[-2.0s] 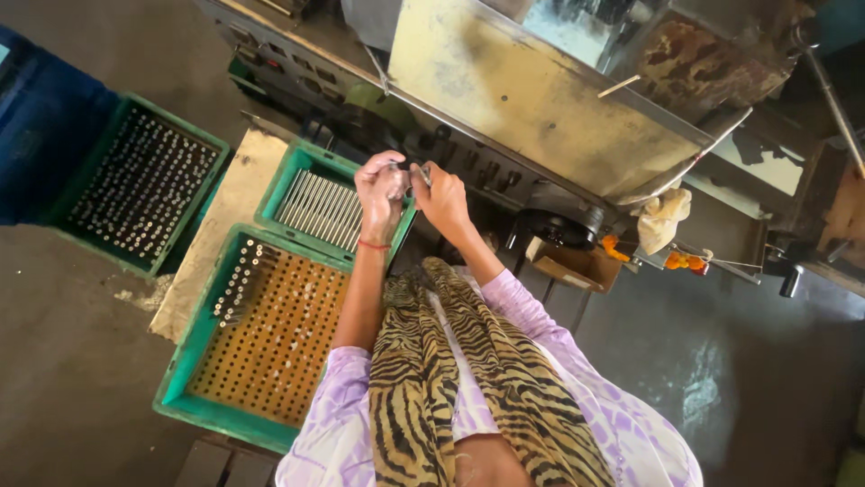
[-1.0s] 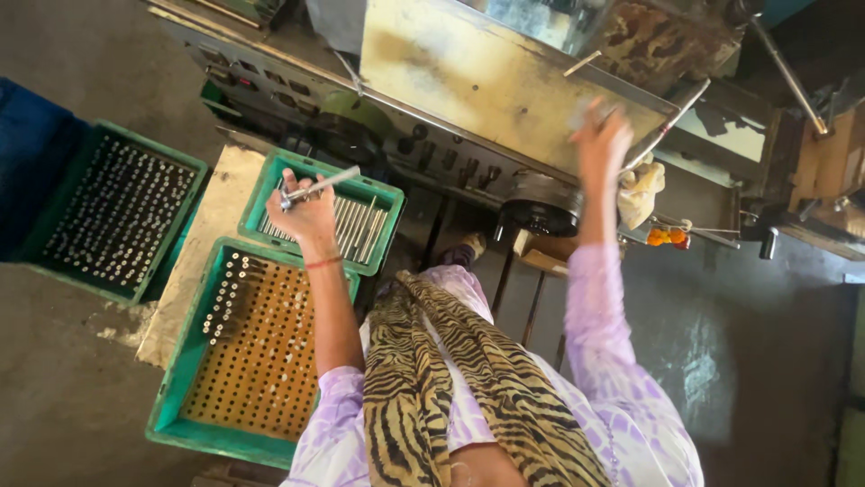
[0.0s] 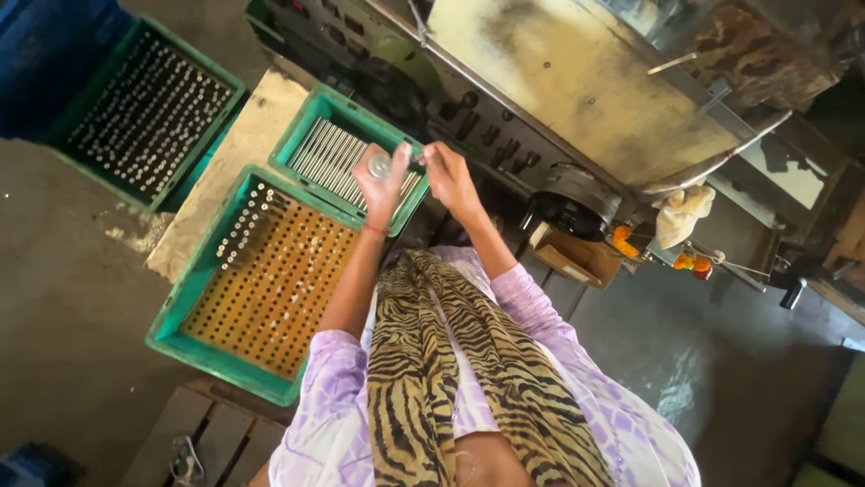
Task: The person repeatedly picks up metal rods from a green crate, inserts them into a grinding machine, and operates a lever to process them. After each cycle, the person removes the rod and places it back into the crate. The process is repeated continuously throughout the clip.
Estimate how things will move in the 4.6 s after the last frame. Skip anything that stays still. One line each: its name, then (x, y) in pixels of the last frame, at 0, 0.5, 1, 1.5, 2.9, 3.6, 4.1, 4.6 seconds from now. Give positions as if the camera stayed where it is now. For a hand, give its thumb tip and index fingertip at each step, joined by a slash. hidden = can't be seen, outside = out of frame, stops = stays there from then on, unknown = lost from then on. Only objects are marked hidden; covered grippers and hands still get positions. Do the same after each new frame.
steel rod: (380, 170) (380, 149) (393, 183) (401, 170) hidden hidden hidden hidden
steel rod: hidden hidden hidden hidden (236, 205) (424, 165) (454, 214) (450, 204)
ring-shaped metal drive clamp: (380, 165) (378, 144) (486, 169) (484, 197) (480, 191) (430, 160) (457, 208) (473, 161)
left hand: (402, 146)/(390, 169) (395, 124)/(399, 146) (392, 202)/(399, 191) (404, 190)/(406, 191) (252, 191)/(253, 198) (434, 174)/(428, 145) (467, 219)/(466, 201) (492, 172)/(487, 168)
right hand: (428, 150)/(421, 163) (408, 141)/(408, 130) (510, 185)/(514, 178) (506, 210)/(509, 203) (498, 205)/(502, 196) (463, 172)/(459, 162) (485, 190)/(482, 218) (499, 184)/(508, 182)

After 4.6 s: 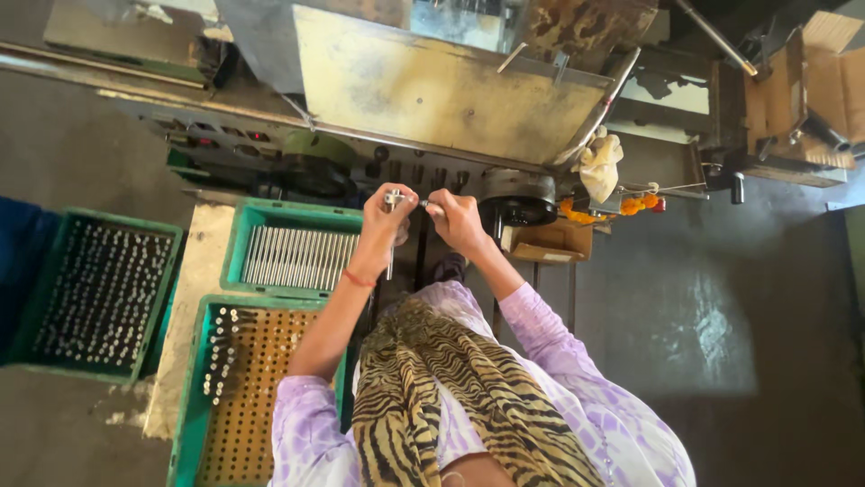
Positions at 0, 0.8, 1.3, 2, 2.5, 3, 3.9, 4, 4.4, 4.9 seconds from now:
steel rod: (391, 243) (421, 235) (466, 176) (518, 8) outside outside outside outside outside outside
ring-shaped metal drive clamp: (393, 199) (432, 192) (474, 132) outside outside outside outside outside outside outside
long steel lever: (716, 37) (716, 37) (716, 37) (716, 37) (691, 32) (694, 29) (691, 32) (694, 29) (709, 10) (707, 21)
left hand: (413, 200)/(408, 199) (452, 195)/(443, 196) (493, 139)/(486, 136) outside outside outside outside outside outside outside
right hand: (425, 208)/(433, 203) (457, 205)/(466, 207) (516, 171)/(520, 173) (645, 6)/(647, 11) (739, 28)/(731, 61) (753, 26)/(741, 55) (737, 45)/(728, 72) (737, 42)/(729, 69) (736, 40)/(761, 38) (618, 190)/(612, 194)

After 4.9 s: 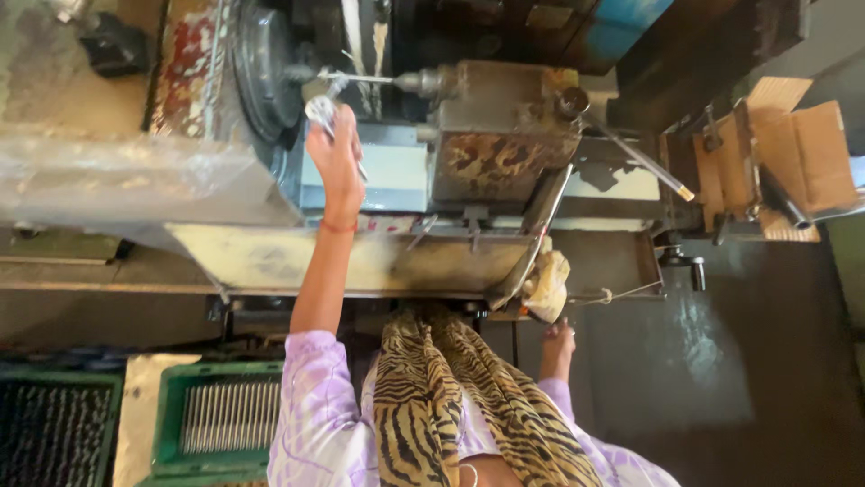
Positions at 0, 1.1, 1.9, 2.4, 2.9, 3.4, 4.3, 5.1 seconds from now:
steel rod: (343, 146) (275, 367) (272, 423) (224, 409) (258, 411) (238, 430) (283, 389) (259, 396)
ring-shaped metal drive clamp: (319, 110) (246, 371) (240, 450) (180, 447) (251, 417) (228, 440) (213, 397) (369, 363)
small metal snap gauge: (473, 231) (402, 301) (300, 413) (408, 333) (441, 260) stops
left hand: (344, 108)/(342, 124) (228, 365)/(219, 337) (202, 442)/(202, 430) (159, 449)/(175, 439) (267, 407)/(260, 427) (235, 419)/(243, 445) (274, 393)/(275, 398) outside
right hand: (570, 305)/(564, 309) (409, 299)/(394, 297) (297, 419)/(302, 411) (402, 323)/(404, 327) (389, 295)/(383, 296) (257, 419)/(270, 424) (239, 400)/(242, 385) (395, 370)/(397, 359)

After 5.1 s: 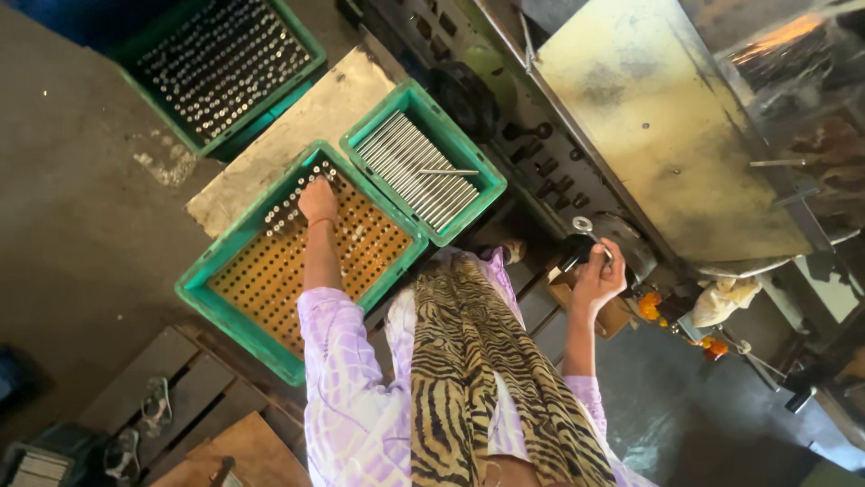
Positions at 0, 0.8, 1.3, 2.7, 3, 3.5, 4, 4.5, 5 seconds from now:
steel rod: (447, 172) (445, 170) hidden (441, 204) stops
steel rod: (314, 180) (407, 194) (471, 203) (515, 254) (528, 250) (547, 262) (553, 280) (589, 233) (708, 120)
ring-shaped metal drive clamp: (582, 225) (540, 225) (523, 214) (553, 217) (557, 228) (576, 247) (591, 254) (608, 233) (763, 80)
left hand: (325, 173)/(324, 176) (443, 169)/(442, 162) (490, 208)/(489, 192) (567, 223)/(562, 226) (579, 246)/(572, 238) (596, 264)/(590, 256) (615, 270)/(604, 264) (625, 242)/(622, 239) (782, 78)/(773, 83)
right hand: (597, 247)/(601, 242) (556, 249)/(562, 241) (543, 235)/(544, 227) (578, 251)/(585, 249) (585, 261)/(586, 253) (600, 287)/(590, 281) (617, 311)/(609, 306) (622, 294)/(610, 297) outside

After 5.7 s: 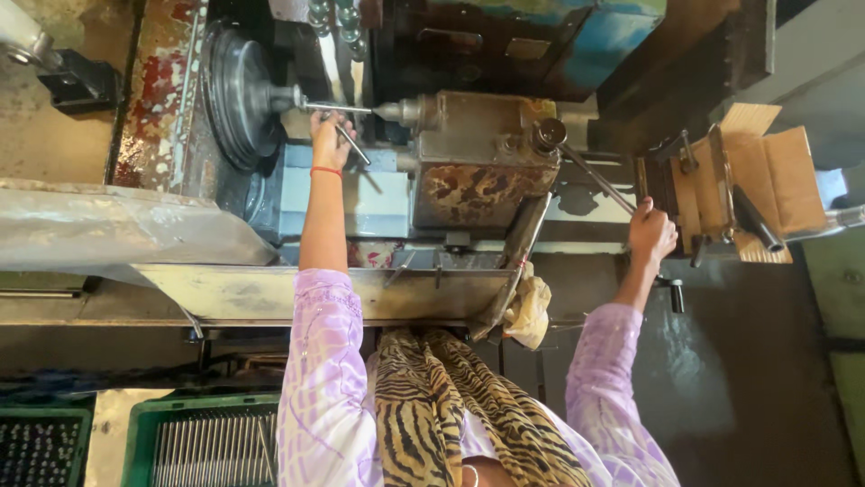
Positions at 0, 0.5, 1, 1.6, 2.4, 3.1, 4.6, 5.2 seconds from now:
steel rod: (339, 107) (355, 124) (329, 116) (318, 108) (221, 392) outside hidden hidden
steel rod: (350, 142) (345, 122) (339, 107) (341, 108) hidden hidden hidden hidden
ring-shaped metal drive clamp: (300, 99) (322, 104) (289, 116) (271, 80) (223, 380) outside (334, 427) (318, 428)
ring-shaped metal drive clamp: (326, 116) (312, 105) (301, 106) hidden hidden hidden hidden hidden
long steel lever: (601, 180) (606, 177) (604, 178) (619, 185) stops
left hand: (340, 97)/(325, 87) (342, 88)/(324, 88) (324, 88)/(296, 88) (301, 66)/(294, 76) (241, 374)/(229, 388) (184, 474)/outside outside outside
right hand: (647, 189)/(645, 210) (660, 181)/(655, 200) (652, 189)/(649, 209) (612, 301)/(611, 310) (356, 350)/(351, 348) (198, 453)/(196, 462) (355, 436)/(357, 426) (339, 441)/(340, 430)

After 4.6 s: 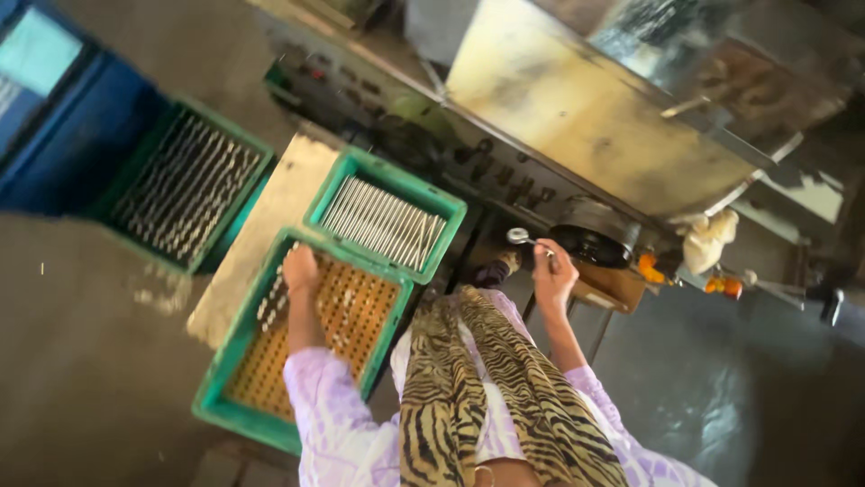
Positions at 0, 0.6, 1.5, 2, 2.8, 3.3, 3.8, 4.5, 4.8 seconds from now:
steel rod: (295, 249) (335, 268) (525, 258) (502, 267) (512, 283) (511, 296) (500, 286) (413, 251) (455, 228)
ring-shaped metal drive clamp: (518, 235) (506, 229) (523, 253) (537, 228) (547, 250) (531, 252) (516, 248) (403, 214) (460, 182)
left hand: (308, 237)/(309, 242) (310, 254)/(307, 247) (536, 269)/(535, 250) (555, 239)/(547, 236) (558, 265)/(554, 259) (559, 263)/(548, 261) (531, 252)/(528, 253) (397, 206)/(405, 216) (456, 173)/(451, 190)
right hand: (538, 248)/(541, 242) (524, 244)/(526, 237) (544, 247)/(530, 248) (553, 256)/(562, 258) (557, 308)/(553, 306) (560, 293)/(558, 295) (535, 280)/(541, 288) (563, 272)/(567, 278) (583, 238)/(593, 251)

